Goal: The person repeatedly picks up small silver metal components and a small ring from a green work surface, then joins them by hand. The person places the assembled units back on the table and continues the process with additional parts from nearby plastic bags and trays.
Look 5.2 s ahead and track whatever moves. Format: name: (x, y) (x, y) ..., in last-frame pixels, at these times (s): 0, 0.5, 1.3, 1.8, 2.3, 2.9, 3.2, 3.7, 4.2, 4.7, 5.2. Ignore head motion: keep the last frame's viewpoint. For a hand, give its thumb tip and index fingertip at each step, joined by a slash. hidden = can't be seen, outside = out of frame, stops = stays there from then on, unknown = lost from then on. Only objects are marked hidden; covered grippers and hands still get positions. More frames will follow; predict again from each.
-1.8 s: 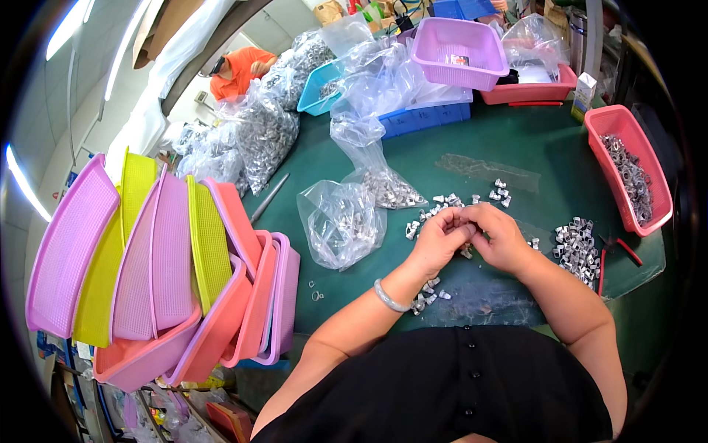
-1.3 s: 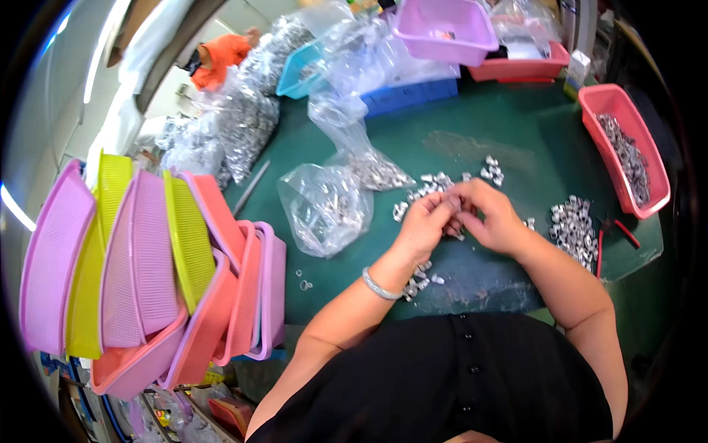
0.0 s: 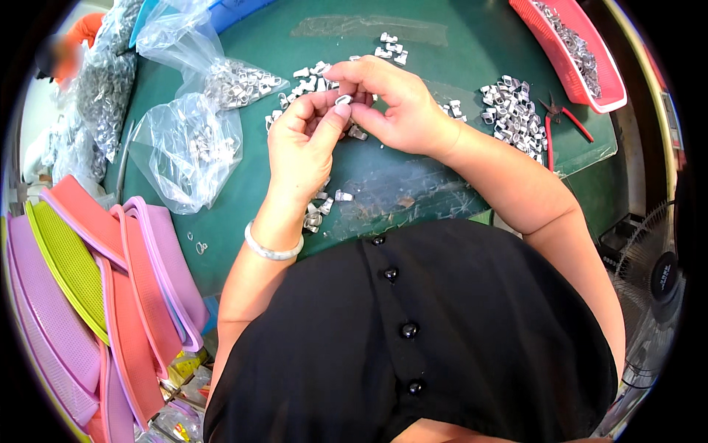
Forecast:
small silver metal component: (343, 100) (340, 98) (342, 99) (342, 104) (340, 105) (333, 105) stops
left hand: (343, 107)/(343, 94) (335, 108)/(336, 98) (341, 109)/(339, 98) (331, 105)/(338, 96) (322, 106)/(335, 103) (317, 110)/(329, 96) (326, 114)/(327, 92) (331, 116)/(328, 93) (328, 116)/(330, 95) stops

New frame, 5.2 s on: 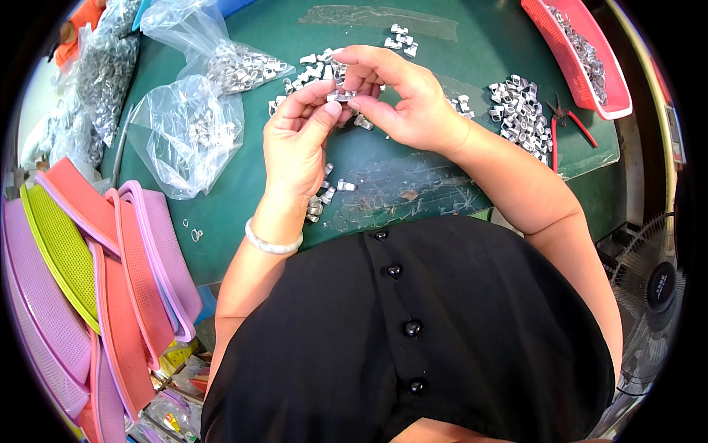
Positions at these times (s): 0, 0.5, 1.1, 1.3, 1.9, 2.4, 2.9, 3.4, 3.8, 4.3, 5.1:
small silver metal component: (341, 96) (342, 96) (343, 97) (343, 96) (343, 97) (343, 98) (342, 95) (352, 57) (344, 39) (327, 38) (268, 85)
left hand: (333, 104)/(331, 84) (338, 104)/(333, 82) (334, 103)/(334, 83) (329, 98)/(332, 83) (335, 107)/(332, 90) (336, 107)/(330, 89) (336, 106)/(331, 89) (349, 73)/(340, 56) (341, 59)/(331, 40) (331, 61)/(316, 41) (278, 95)/(259, 91)
right hand: (359, 99)/(337, 58) (357, 100)/(337, 54) (358, 98)/(337, 56) (358, 98)/(338, 56) (358, 98)/(337, 57) (358, 99)/(336, 61) (360, 96)/(338, 60) (373, 57)/(362, 6) (372, 37)/outside (355, 31)/outside (281, 67)/(235, 38)

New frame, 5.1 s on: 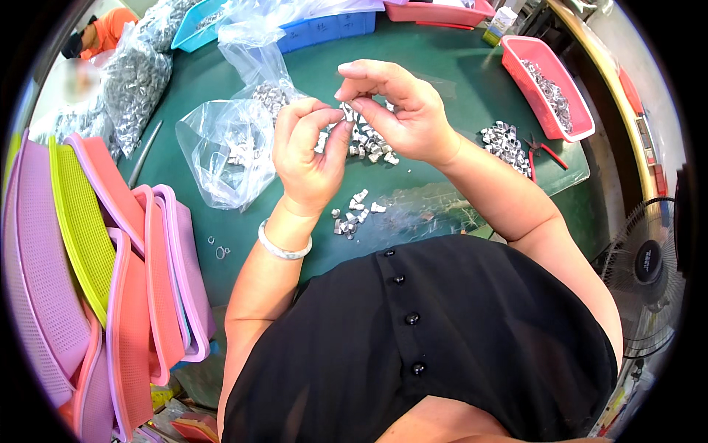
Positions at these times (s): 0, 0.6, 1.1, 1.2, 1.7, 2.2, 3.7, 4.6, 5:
small silver metal component: (347, 112) (346, 130) (347, 133) (336, 131) hidden hidden hidden hidden hidden
small silver metal component: hidden hidden hidden hidden hidden (350, 133) (359, 141) stops
left hand: (346, 123)/(338, 115) (350, 138)/(340, 118) (352, 142)/(339, 126) (338, 131)/(330, 125) (323, 131)/(326, 128) (349, 141)/(346, 133) (360, 150)/(352, 144) (366, 156)/(355, 151) (365, 154)/(355, 154)
right hand: (358, 101)/(343, 70) (350, 118)/(336, 99) (380, 121)/(374, 101) (380, 127)/(371, 106) (360, 135)/(338, 124) (359, 129)/(348, 100) (367, 136)/(354, 108) (372, 140)/(359, 111) (371, 141)/(356, 115)

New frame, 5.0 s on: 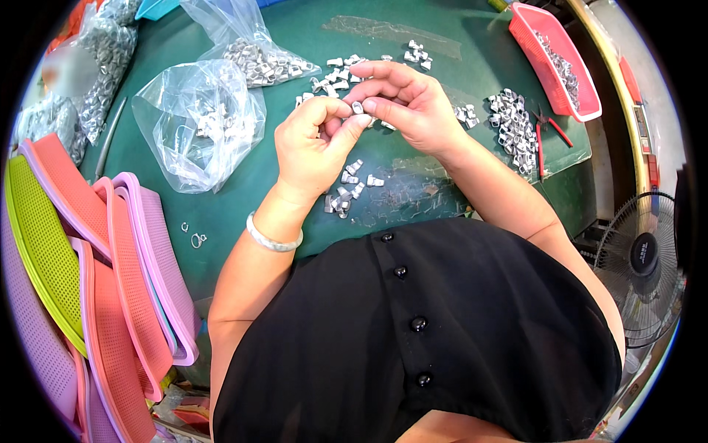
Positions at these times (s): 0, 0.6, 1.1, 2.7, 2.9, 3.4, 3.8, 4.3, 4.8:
left hand: (361, 118)/(349, 118) (364, 120)/(352, 121) (355, 112)/(354, 110) (342, 106)/(348, 105) (346, 107)/(350, 105) (351, 110)/(351, 106) (352, 112)/(352, 109) stops

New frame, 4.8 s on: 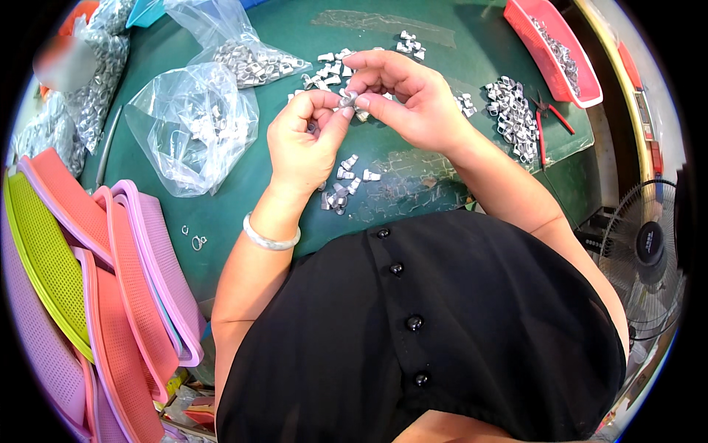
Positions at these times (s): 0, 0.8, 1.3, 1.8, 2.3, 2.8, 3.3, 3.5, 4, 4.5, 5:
small silver metal component: (347, 101) (349, 105) (347, 98) (344, 95) (342, 96) (346, 96) (336, 93) (338, 93) (336, 93) (346, 102) (317, 115)
left hand: (347, 111)/(340, 107) (342, 113)/(335, 106) (346, 114)/(336, 98) (342, 106)/(334, 102) (339, 107)/(333, 94) (338, 106)/(337, 95) (336, 103)/(337, 80) (335, 103)/(333, 81) (334, 102)/(334, 85) (344, 111)/(339, 98) (316, 100)/(324, 93)
right hand: (361, 100)/(349, 66) (368, 102)/(352, 69) (361, 92)/(347, 86) (354, 86)/(343, 88) (354, 91)/(341, 90) (356, 104)/(344, 94) (342, 103)/(335, 90) (344, 103)/(335, 88) (348, 104)/(338, 90) (362, 96)/(352, 84) (394, 123)/(394, 114)

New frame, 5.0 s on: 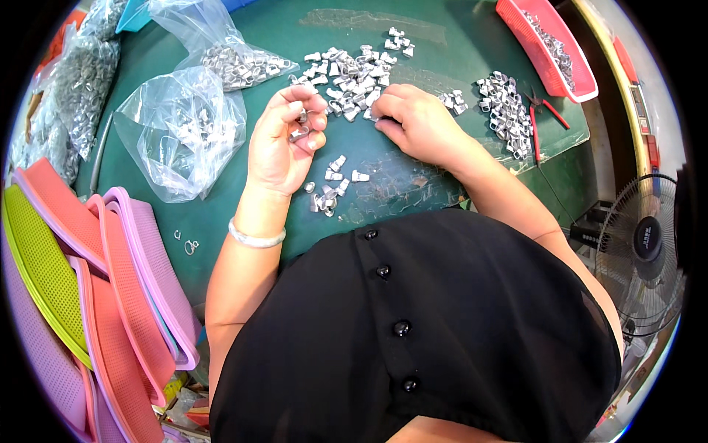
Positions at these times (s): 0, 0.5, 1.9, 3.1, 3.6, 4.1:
small silver metal component: (299, 133) (325, 138) (319, 138) stops
small silver metal component: (371, 114) (355, 125) (357, 120) stops
left hand: (300, 101)/(308, 94) (365, 138)/(358, 118) (356, 132)/(350, 120) stops
right hand: (382, 122)/(381, 113) (367, 130)/(360, 120) (372, 124)/(364, 112) (377, 121)/(369, 109) (374, 122)/(365, 106) unknown

